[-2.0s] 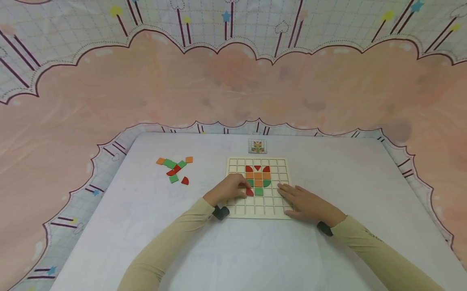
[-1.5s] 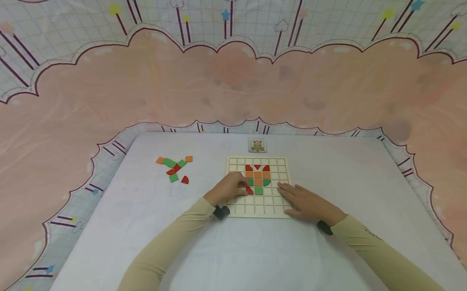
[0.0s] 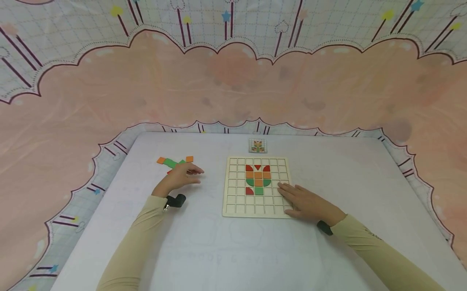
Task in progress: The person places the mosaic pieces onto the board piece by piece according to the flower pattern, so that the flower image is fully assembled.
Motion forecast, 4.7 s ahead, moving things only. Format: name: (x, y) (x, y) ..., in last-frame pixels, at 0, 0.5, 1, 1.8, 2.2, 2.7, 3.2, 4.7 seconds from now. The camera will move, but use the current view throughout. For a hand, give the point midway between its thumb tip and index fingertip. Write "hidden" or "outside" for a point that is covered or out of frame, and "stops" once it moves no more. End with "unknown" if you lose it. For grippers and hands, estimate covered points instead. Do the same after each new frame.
red quarter-circle tile: hidden (186, 180) (193, 179) (195, 181) (196, 181) (198, 182) (199, 183) (263, 189)
left hand: (197, 178) (182, 180) (190, 181) (191, 182) (192, 182) (194, 184) (195, 184) (259, 190)

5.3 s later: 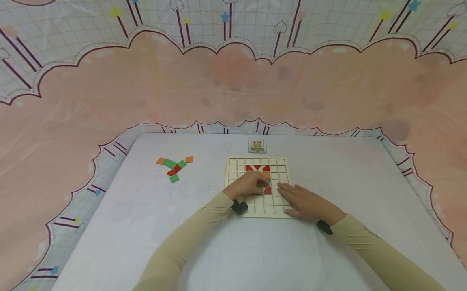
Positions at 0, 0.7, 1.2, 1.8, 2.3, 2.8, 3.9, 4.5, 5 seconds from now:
green square tile: (174, 179) (174, 179) (174, 179) (174, 179) (174, 179) (174, 178) (178, 179) (213, 181) (238, 191)
left hand: (263, 191) (261, 192) (249, 179) (192, 161) (172, 174) (168, 180) (173, 181) (209, 182) (232, 191)

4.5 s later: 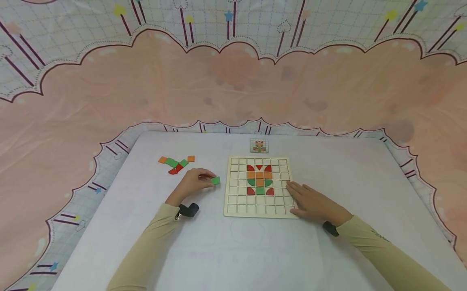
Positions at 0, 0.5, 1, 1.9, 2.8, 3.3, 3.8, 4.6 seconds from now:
green square tile: (215, 180) (240, 191) stops
green square tile: (184, 162) (184, 162) (184, 162) (184, 162) (184, 163) (188, 167) (189, 168) (203, 168)
left hand: (210, 181) (233, 191) (237, 191) (231, 185) (178, 164) (182, 168) (184, 169) (199, 169)

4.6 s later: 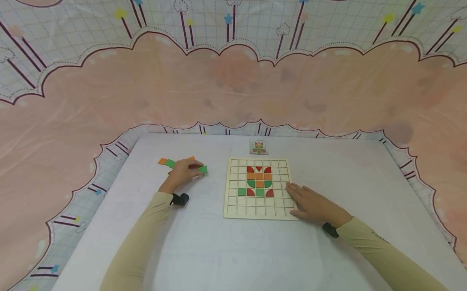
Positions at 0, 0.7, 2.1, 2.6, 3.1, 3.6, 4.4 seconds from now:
green square tile: (203, 169) (248, 180) (278, 192) stops
left hand: (199, 170) (242, 182) (272, 193) (272, 193) (250, 183) (208, 162) (189, 159)

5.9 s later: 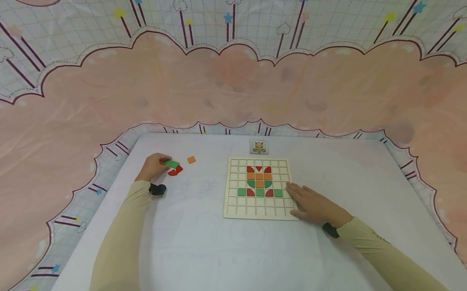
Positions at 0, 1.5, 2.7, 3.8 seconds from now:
green square tile: (169, 163) (175, 165) (245, 190) (260, 200)
left hand: (166, 163) (170, 166) (240, 191) (254, 201)

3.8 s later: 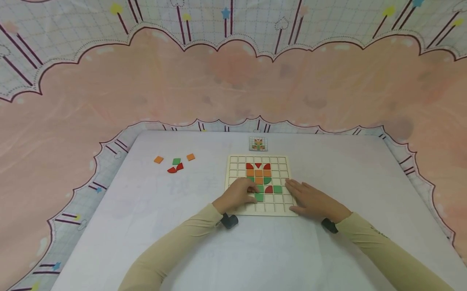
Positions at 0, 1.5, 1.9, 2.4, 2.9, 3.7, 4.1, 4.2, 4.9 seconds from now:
orange square tile: (190, 157) (190, 157) (190, 157) (191, 157) (195, 159) (237, 187) (247, 195) (248, 196) (251, 197)
left hand: (254, 198) (209, 162) (187, 155) (185, 158) (191, 160) (232, 187) (242, 195) stops

